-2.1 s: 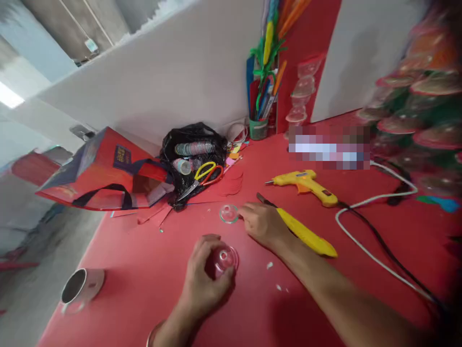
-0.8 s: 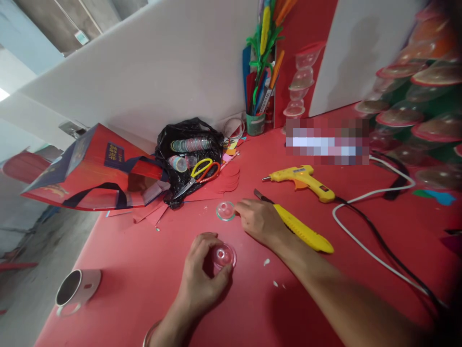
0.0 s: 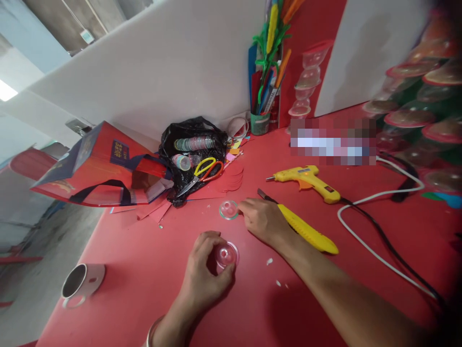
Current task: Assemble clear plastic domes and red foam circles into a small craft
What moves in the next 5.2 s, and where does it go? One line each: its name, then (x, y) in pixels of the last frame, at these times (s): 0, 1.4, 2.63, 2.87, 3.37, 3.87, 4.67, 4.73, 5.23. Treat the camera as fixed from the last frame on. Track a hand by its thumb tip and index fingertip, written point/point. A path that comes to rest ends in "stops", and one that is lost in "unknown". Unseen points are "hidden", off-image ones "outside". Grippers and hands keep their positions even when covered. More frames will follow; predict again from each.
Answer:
left hand: (226, 263)/(226, 249) (271, 293)/(249, 213) (269, 294)/(247, 217) (268, 292)/(245, 216) (269, 295)/(241, 216) (249, 251)/(249, 222) (248, 259)/(254, 230) stops

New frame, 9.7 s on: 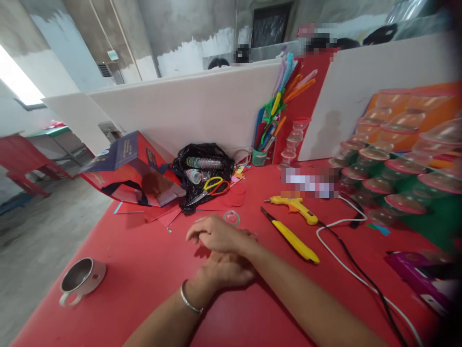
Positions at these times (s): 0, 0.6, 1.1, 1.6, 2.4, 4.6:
clear plastic dome with red foam base: hidden (233, 255) (232, 256) (226, 237) (242, 264) hidden
right hand: (205, 236)/(189, 239) (249, 228)/(238, 226) (249, 225)/(238, 224) (250, 227)/(238, 224) (250, 226)/(239, 224) (252, 216)/(245, 217)

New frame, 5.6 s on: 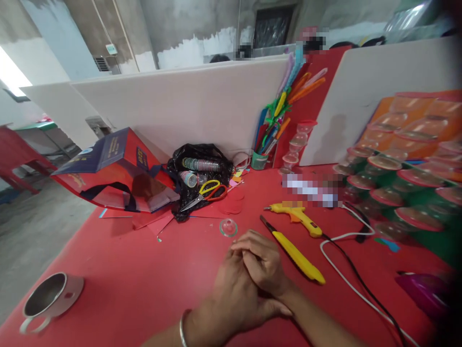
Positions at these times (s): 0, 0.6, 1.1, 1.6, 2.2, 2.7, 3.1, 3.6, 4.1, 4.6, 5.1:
left hand: (303, 330)/(272, 265) (304, 322)/(268, 264) (300, 313)/(267, 266) (300, 312)/(266, 265) (299, 313)/(266, 266) (298, 314)/(264, 263) (297, 315)/(264, 263) (299, 317)/(264, 267) (295, 320)/(262, 272) (293, 317)/(263, 272) (289, 309)/(260, 273)
right hand: (246, 249)/(233, 255) (241, 248)/(230, 253) (238, 247)/(229, 253) stops

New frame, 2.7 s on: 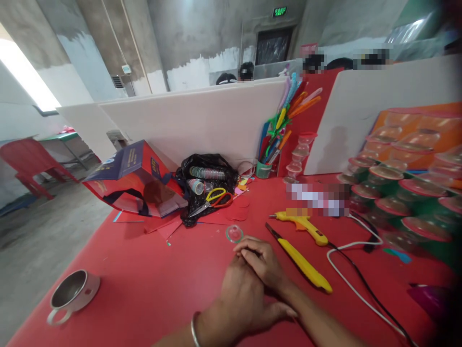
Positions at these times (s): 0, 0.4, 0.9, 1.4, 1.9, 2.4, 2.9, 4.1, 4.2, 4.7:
left hand: (305, 319)/(272, 269) (305, 320)/(271, 268) (307, 321)/(272, 272) (303, 325)/(270, 277) (301, 322)/(270, 278) (297, 314)/(268, 278) (293, 315)/(271, 287) (264, 283)/(268, 283) (260, 281)/(265, 288) (258, 298)/(244, 275)
right hand: (244, 252)/(236, 256) (244, 252)/(237, 256) (244, 252)/(236, 255) (244, 253)/(235, 255) (245, 253)/(236, 254) (244, 252)/(236, 253) (245, 250)/(236, 251) (251, 247)/(241, 245) (252, 245)/(243, 243) (254, 240)/(245, 238)

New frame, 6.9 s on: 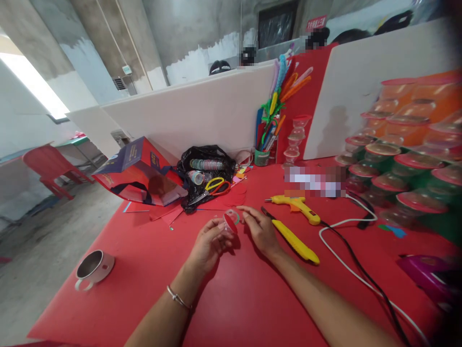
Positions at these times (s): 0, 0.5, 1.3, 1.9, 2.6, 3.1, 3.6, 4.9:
clear plastic dome with red foam base: (228, 227) (233, 231) (230, 228) (227, 224) (224, 222) (223, 223) (225, 225) (234, 219)
left hand: (225, 224)/(224, 223) (241, 237)/(232, 226) (231, 237)/(230, 224) (226, 233)/(226, 221) (223, 230)/(224, 217) (223, 229)/(220, 219) (225, 227)/(221, 217) (222, 232)/(228, 225)
right hand: (245, 213)/(237, 210) (244, 215)/(238, 209) (245, 212)/(238, 207) (240, 217)/(245, 230) (234, 221)/(234, 228) (233, 223)/(233, 228) (236, 222)/(231, 207) unknown

